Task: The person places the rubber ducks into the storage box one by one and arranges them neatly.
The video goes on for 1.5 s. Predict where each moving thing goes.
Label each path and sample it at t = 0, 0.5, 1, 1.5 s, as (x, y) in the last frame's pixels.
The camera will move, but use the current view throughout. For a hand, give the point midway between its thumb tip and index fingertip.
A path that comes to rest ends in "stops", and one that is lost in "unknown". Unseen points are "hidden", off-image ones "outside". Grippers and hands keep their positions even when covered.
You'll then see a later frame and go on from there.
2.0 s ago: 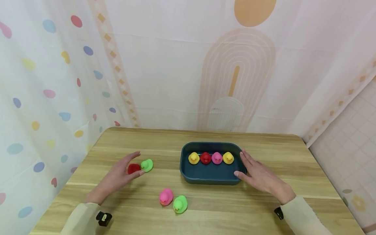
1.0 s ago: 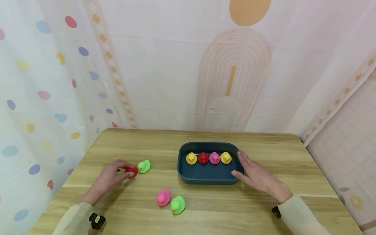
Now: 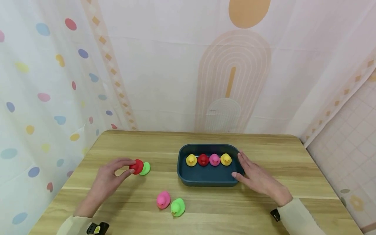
red rubber duck: (137, 166) (155, 166) (169, 166) (178, 167)
left hand: (127, 167) (145, 168) (158, 168) (170, 168)

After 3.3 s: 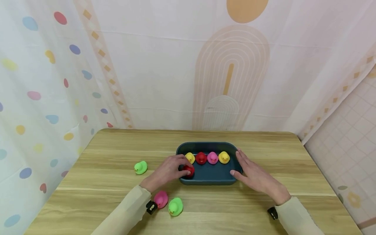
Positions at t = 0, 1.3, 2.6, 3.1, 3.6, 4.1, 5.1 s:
green rubber duck: (140, 168) (140, 168) (140, 168) (140, 168) (140, 168) (141, 169) (156, 166)
left hand: (183, 171) (181, 168) (152, 166) (142, 164) (136, 165) (131, 168) (147, 167)

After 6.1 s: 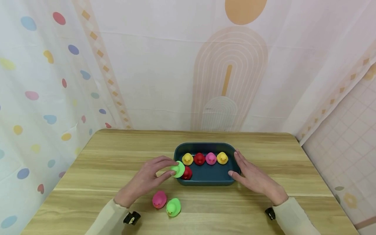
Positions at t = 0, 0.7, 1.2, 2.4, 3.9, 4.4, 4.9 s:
green rubber duck: (178, 169) (187, 171) (193, 171) (199, 173) stops
left hand: (168, 169) (179, 170) (184, 170) (192, 171) (188, 169) (181, 175) (172, 182)

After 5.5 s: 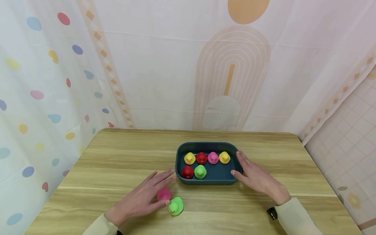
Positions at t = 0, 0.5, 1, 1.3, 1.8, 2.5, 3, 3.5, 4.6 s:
pink rubber duck: (164, 196) (164, 196) (164, 197) (165, 197) (164, 194) (175, 188) (183, 184) (191, 179) (212, 171)
left hand: (165, 189) (162, 195) (160, 198) (159, 199) (158, 196) (167, 190) (173, 185) (183, 180) (205, 171)

